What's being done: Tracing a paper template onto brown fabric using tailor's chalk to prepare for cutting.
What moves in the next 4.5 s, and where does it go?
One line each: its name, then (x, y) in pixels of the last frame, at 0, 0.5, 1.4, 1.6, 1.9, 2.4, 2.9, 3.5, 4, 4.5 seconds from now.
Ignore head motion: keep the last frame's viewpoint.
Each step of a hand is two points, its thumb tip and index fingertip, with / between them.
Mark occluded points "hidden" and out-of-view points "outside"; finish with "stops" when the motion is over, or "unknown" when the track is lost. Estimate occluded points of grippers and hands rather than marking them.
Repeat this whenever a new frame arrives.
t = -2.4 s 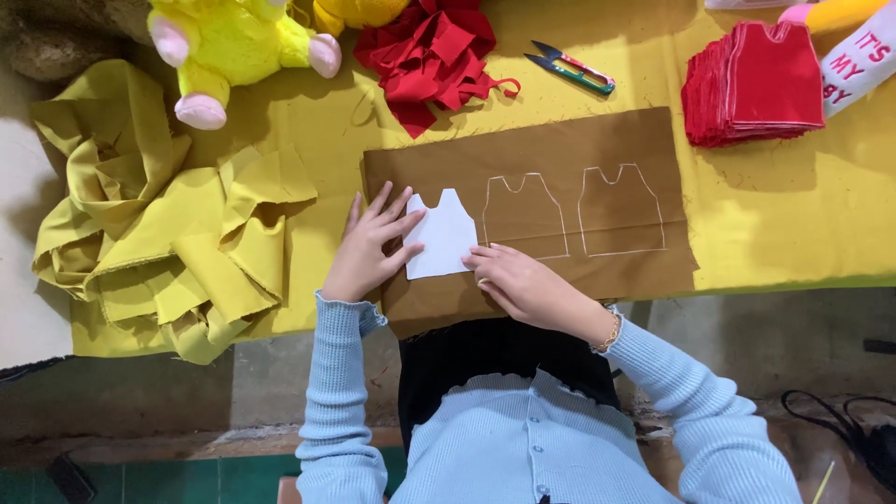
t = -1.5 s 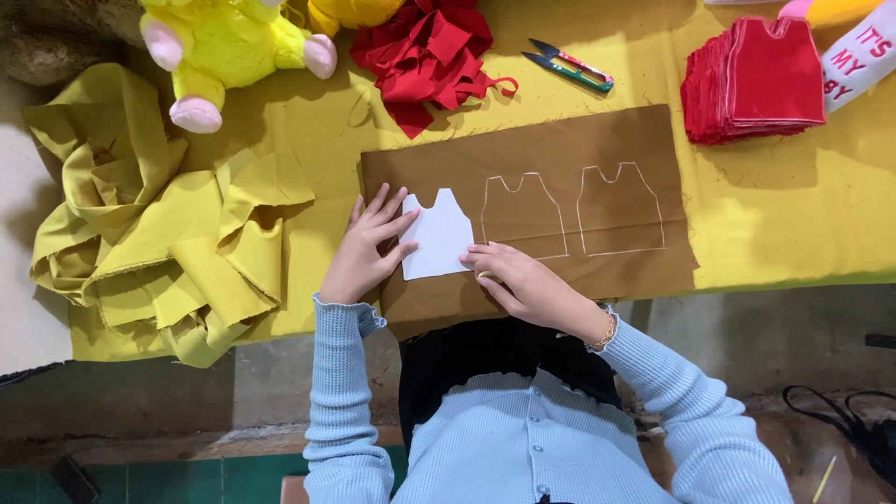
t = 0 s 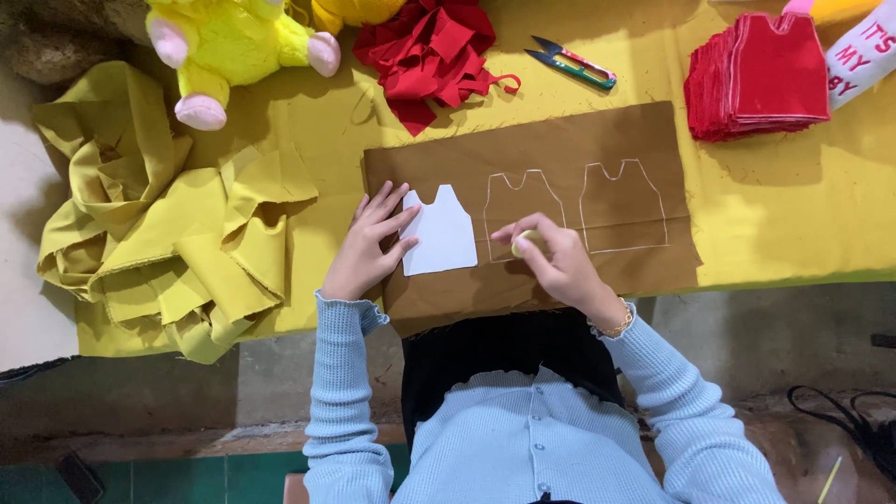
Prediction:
yellow tailor's chalk: (524, 245) (494, 271) (496, 271) (496, 270) (500, 269) (518, 189) (483, 211) (480, 212) (481, 223) (479, 215)
left hand: (416, 239)/(422, 208) (415, 238)/(421, 208) (416, 239)/(422, 208) (415, 242)/(433, 213) (421, 251)/(441, 235) (459, 260)/(447, 224) (466, 263)/(459, 220) (462, 259)/(459, 217) stops
right hand: (516, 242)/(510, 241) (490, 276)/(484, 272) (491, 275)/(480, 271) (490, 275)/(485, 273) (491, 271)/(484, 267) (510, 192)/(506, 181) (484, 209)/(494, 224) (479, 208)/(493, 221) (478, 227)/(492, 235) (476, 219)/(491, 228)

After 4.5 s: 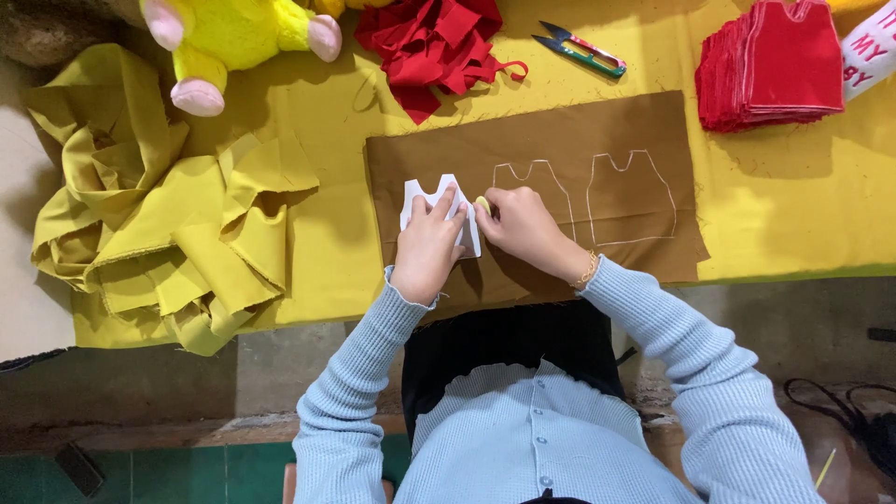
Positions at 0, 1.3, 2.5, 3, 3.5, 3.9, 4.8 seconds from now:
yellow tailor's chalk: (482, 207) (487, 243) (486, 234) (487, 246) (480, 201) (473, 192) (469, 193)
right hand: (478, 211)/(494, 220) (483, 244)/(500, 256) (481, 237)/(498, 248) (482, 248)/(499, 259) (476, 204)/(492, 214) (470, 194)/(487, 201) (468, 199)/(489, 203)

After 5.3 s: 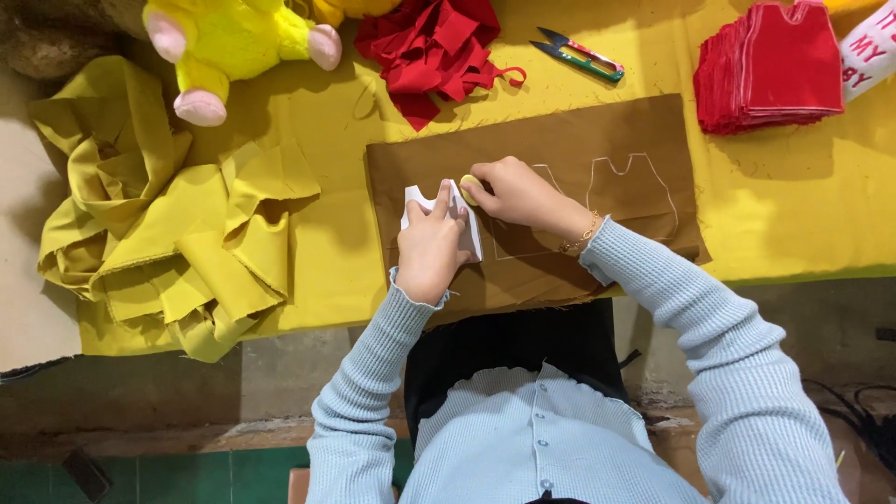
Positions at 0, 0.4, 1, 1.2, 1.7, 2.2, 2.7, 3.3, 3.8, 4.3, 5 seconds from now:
yellow tailor's chalk: (469, 188) (463, 180) (463, 183) (461, 175) (447, 167) (433, 171) (436, 170) (447, 169) (435, 169) (435, 185) (430, 191)
left hand: (469, 257)/(460, 216) (468, 255)/(462, 216) (467, 255)/(462, 215) (467, 258)/(461, 215) (472, 258)/(460, 212) (473, 261)/(460, 214) (474, 259)/(459, 213) (471, 260)/(458, 213) (473, 273)/(460, 213) (496, 258)/(468, 227) (515, 258)/(470, 220)
right hand: (470, 186)/(486, 195) (460, 185)/(478, 191) (459, 188)/(478, 193) (459, 174)/(474, 184) (448, 166)/(467, 170) (433, 174)/(441, 168) (435, 174)/(444, 167) (448, 173)/(458, 170) (443, 168)/(434, 163) (448, 172)/(438, 179) (450, 179)/(434, 193)

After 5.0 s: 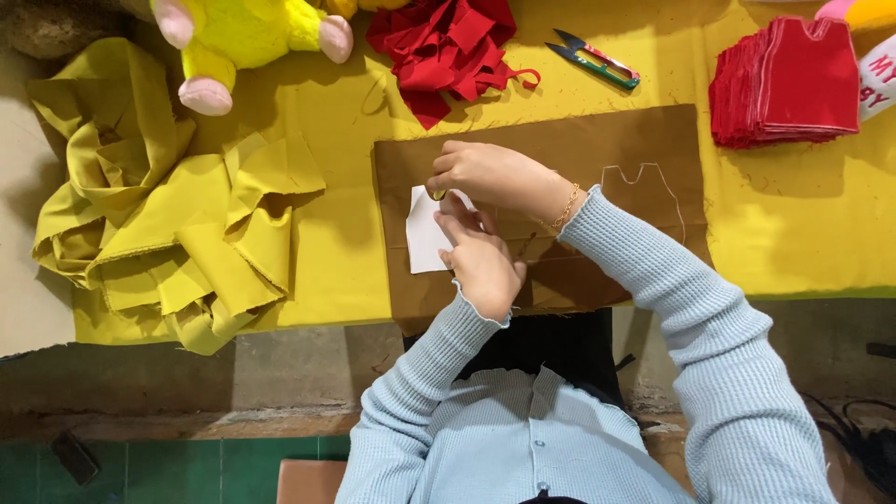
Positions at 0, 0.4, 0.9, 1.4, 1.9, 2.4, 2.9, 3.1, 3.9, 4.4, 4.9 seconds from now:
left hand: (520, 263)/(476, 223) (519, 263)/(477, 225) (521, 261)/(479, 228) (519, 259)/(481, 235) (519, 264)/(475, 229) (523, 262)/(475, 209) (519, 266)/(474, 217) (494, 247)/(476, 215) (466, 253)/(469, 241) (467, 254)/(470, 242) (466, 248)/(469, 226)
right hand: (458, 181)/(441, 194) (460, 174)/(442, 190) (458, 191)/(437, 203) (461, 184)/(436, 198) (457, 186)/(436, 200) (448, 187)/(437, 192) (440, 185)/(429, 177) (436, 186)/(430, 174) (432, 195)/(435, 187) (435, 197)/(439, 190) (433, 190)/(435, 184)

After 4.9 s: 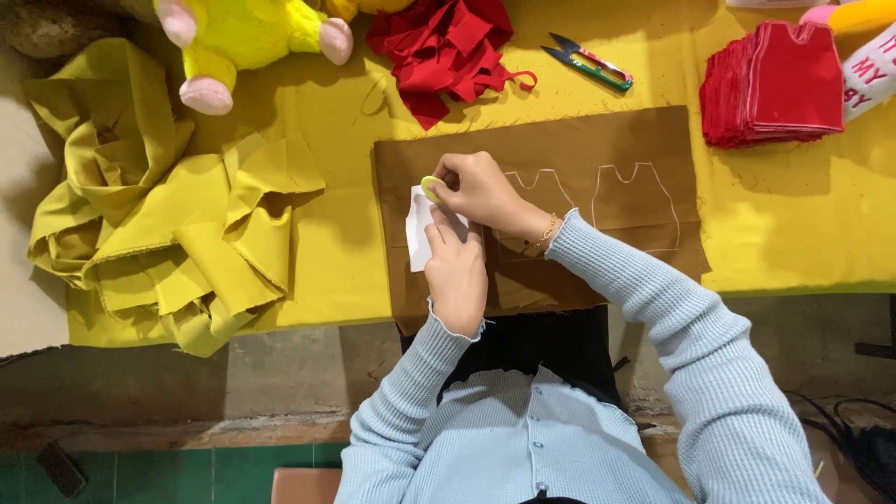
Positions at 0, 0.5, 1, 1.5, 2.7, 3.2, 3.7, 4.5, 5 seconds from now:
yellow tailor's chalk: (431, 188) (431, 184) (423, 175) (423, 173) (411, 172) (410, 181) (404, 176) (413, 177) (472, 218)
right hand: (432, 190)/(434, 184) (429, 184)/(435, 181) (422, 180)/(431, 177) (420, 175)/(429, 172) (417, 173)/(408, 163) (419, 184)/(411, 173) (414, 181)/(405, 171) (425, 177)/(415, 170) (472, 218)/(469, 209)

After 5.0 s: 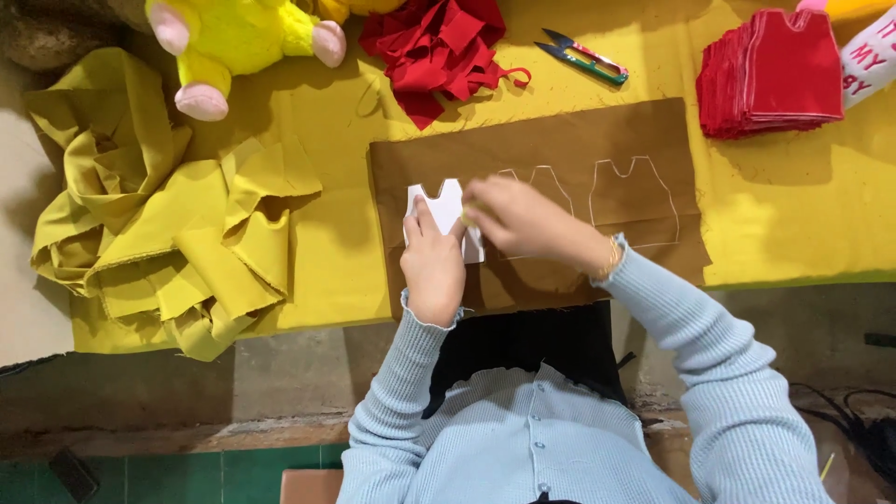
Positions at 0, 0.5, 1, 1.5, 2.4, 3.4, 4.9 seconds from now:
yellow tailor's chalk: (469, 216) (485, 257) (486, 260) (442, 267) (420, 274) hidden (475, 261)
left hand: (454, 240)/(467, 220) (444, 253)/(467, 214) (408, 239)/(438, 225) (435, 254)/(457, 234) (432, 253)/(456, 232) (438, 250)/(457, 234) (439, 254)/(466, 248)
right hand: (469, 215)/(465, 206) (489, 259)/(488, 256) (487, 260)/(488, 257) (451, 270)/(448, 265) (426, 267)/(426, 270) (414, 269)/(421, 278) (485, 256)/(490, 262)

